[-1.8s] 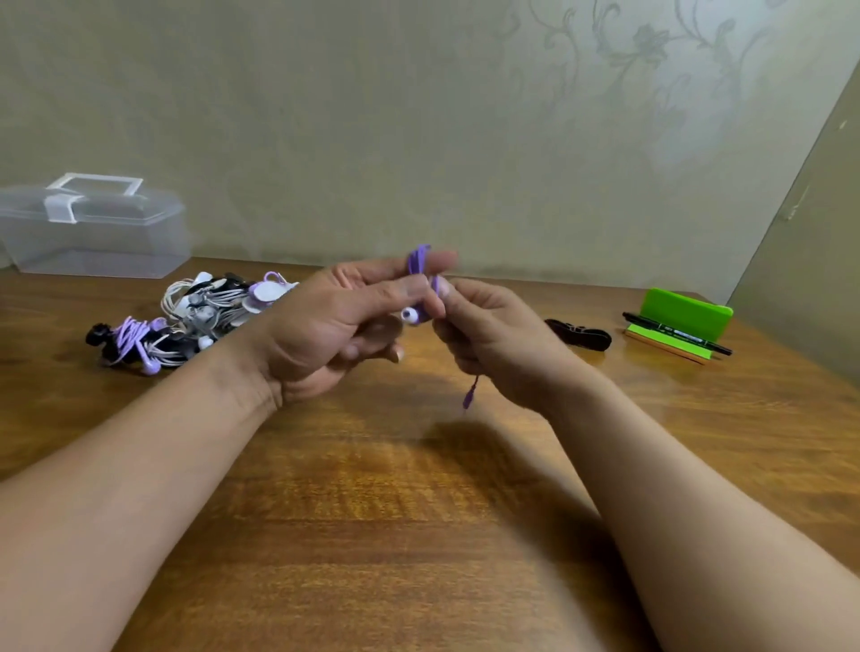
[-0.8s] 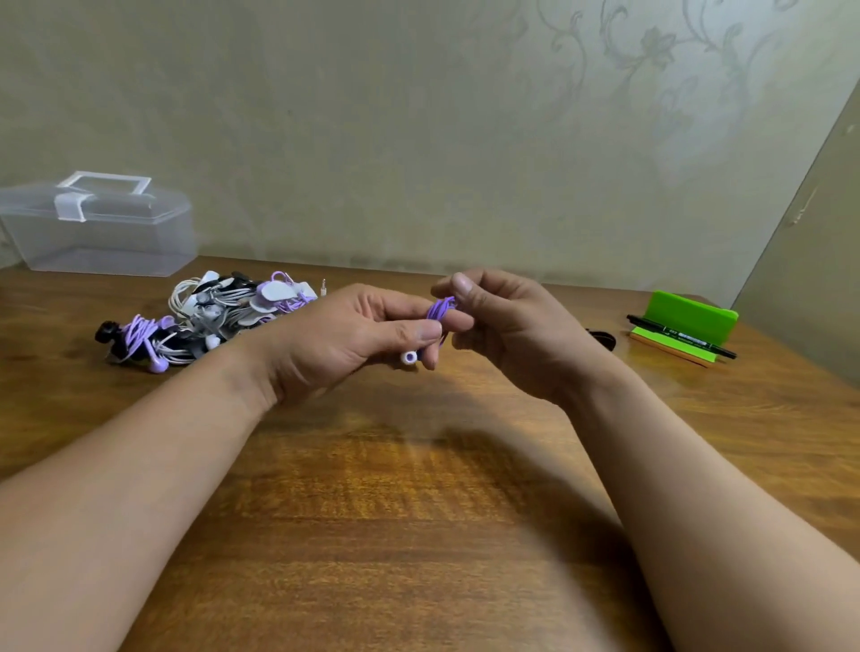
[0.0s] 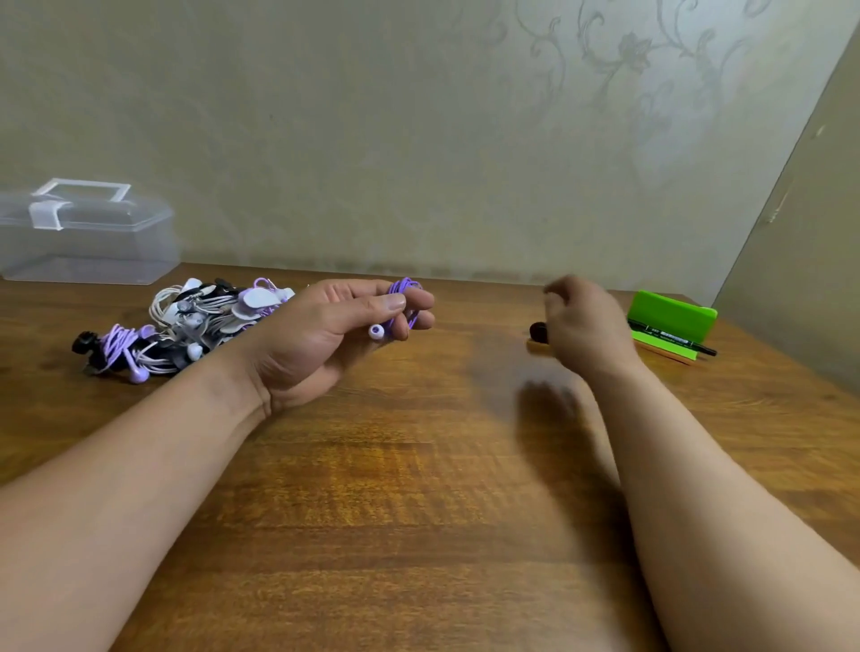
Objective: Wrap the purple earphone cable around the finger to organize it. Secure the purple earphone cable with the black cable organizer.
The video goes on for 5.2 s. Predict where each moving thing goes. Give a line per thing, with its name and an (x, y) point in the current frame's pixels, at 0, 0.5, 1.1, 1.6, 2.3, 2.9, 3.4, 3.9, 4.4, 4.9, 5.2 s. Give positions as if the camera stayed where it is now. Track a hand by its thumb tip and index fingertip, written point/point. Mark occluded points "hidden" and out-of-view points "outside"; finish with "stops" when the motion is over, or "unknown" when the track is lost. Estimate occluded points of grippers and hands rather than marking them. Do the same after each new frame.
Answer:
purple earphones: (399, 305) (394, 308) (386, 311) (377, 298) (385, 281) (397, 282) (404, 271) (410, 287) (420, 282) (428, 288) (434, 292)
black cable organizer: (540, 332) (527, 350) (461, 352) (429, 321) (410, 328) (412, 330) (417, 313) (414, 305) (428, 319) (437, 333) (438, 328)
left hand: (405, 307)/(422, 318) (390, 298)/(404, 309) (380, 303)/(388, 320) (373, 287)/(380, 309) (376, 271)/(372, 304) (389, 270)/(385, 287) (388, 267)/(397, 281) (401, 279)/(402, 300) (416, 277)/(415, 288) (433, 293)/(445, 298) (431, 296)/(430, 283)
right hand: (552, 296)/(547, 297) (532, 332)/(541, 341) (434, 340)/(452, 348) (408, 298)/(408, 315) (395, 305)/(377, 315) (411, 301)/(382, 286) (417, 293)/(392, 287) (421, 294)/(406, 286) (428, 293)/(412, 313) (455, 271)/(422, 308) (448, 251)/(409, 300)

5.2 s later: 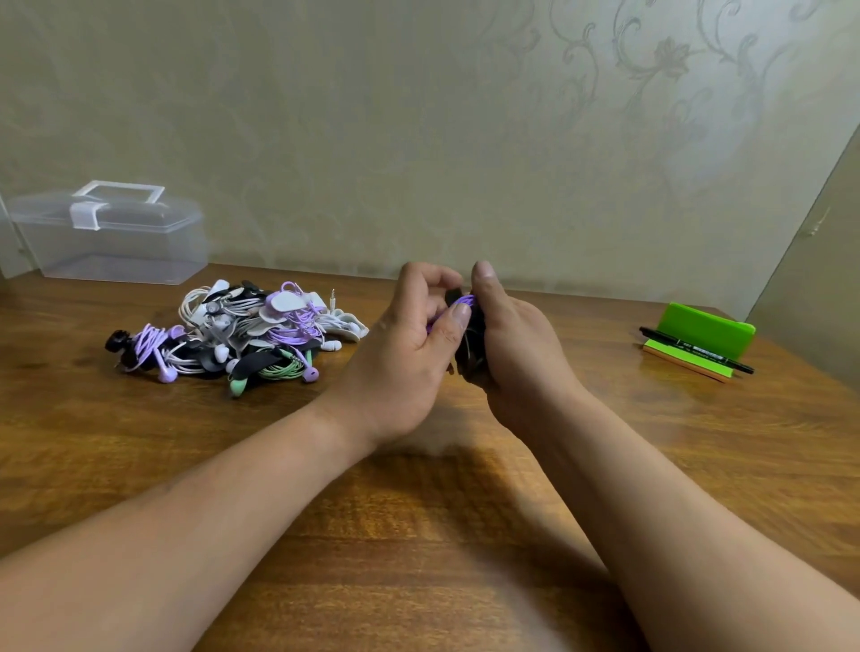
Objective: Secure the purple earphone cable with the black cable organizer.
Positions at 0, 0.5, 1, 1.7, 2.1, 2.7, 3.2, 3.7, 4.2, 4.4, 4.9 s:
purple earphones: (465, 301) (451, 294) (411, 315) (436, 315) (423, 309) (430, 302) (444, 311) (441, 335) (438, 326) (434, 323) (450, 331)
black cable organizer: (469, 339) (444, 296) (443, 282) (460, 317) (463, 319) (457, 321) (475, 310) (453, 311) (446, 302) (446, 298) (461, 312)
left hand: (462, 305)/(461, 292) (426, 252)/(457, 290) (429, 263)/(456, 285) (430, 304)/(432, 288) (444, 304)/(444, 297) (438, 299)/(440, 288) (457, 308)/(468, 294) (429, 306)/(435, 309) (422, 301)/(435, 304) (421, 297)/(433, 304) (446, 317)/(444, 324)
right hand: (480, 260)/(438, 309) (480, 274)/(473, 269) (447, 293)/(437, 292) (457, 303)/(462, 310) (447, 297)/(450, 293) (454, 297)/(457, 278) (436, 311)/(463, 273) (478, 326)/(461, 282) (486, 309)/(470, 284) (478, 313)/(473, 293) (492, 305)/(472, 279)

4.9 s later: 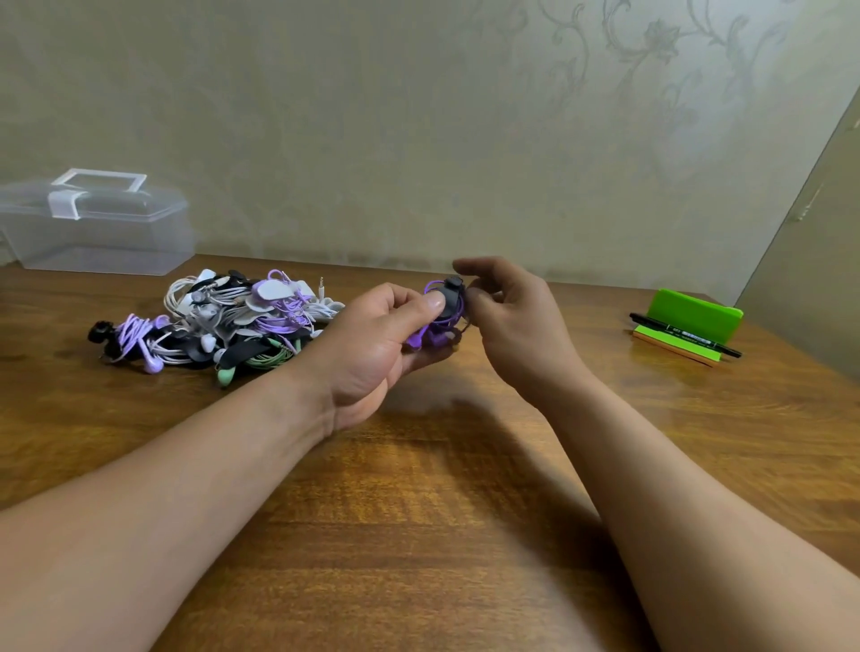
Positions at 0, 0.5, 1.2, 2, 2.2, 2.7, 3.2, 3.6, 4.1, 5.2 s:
purple earphones: (438, 317) (438, 315) (431, 343) (434, 323) (429, 310) (408, 289) (427, 311) (431, 324) (436, 340) (346, 280)
black cable organizer: (449, 298) (447, 294) (439, 313) (445, 319) (431, 302) (421, 287) (423, 323) (439, 334) (441, 334) (356, 279)
left hand: (433, 304)/(431, 311) (434, 306)/(455, 307) (445, 305)/(463, 307) (445, 303)/(446, 319) (427, 286)/(450, 308) (412, 286)/(424, 318) (443, 323)/(436, 324) (448, 340)/(453, 339) (453, 344)/(434, 341) (195, 193)/(207, 191)
right hand: (479, 292)/(459, 265) (478, 273)/(454, 250) (464, 289)/(438, 282) (471, 290)/(441, 279) (466, 278)/(448, 265) (435, 312)/(425, 308) (444, 308)/(442, 309) (436, 310)/(440, 308) (447, 294)/(442, 306) (367, 279)/(373, 278)

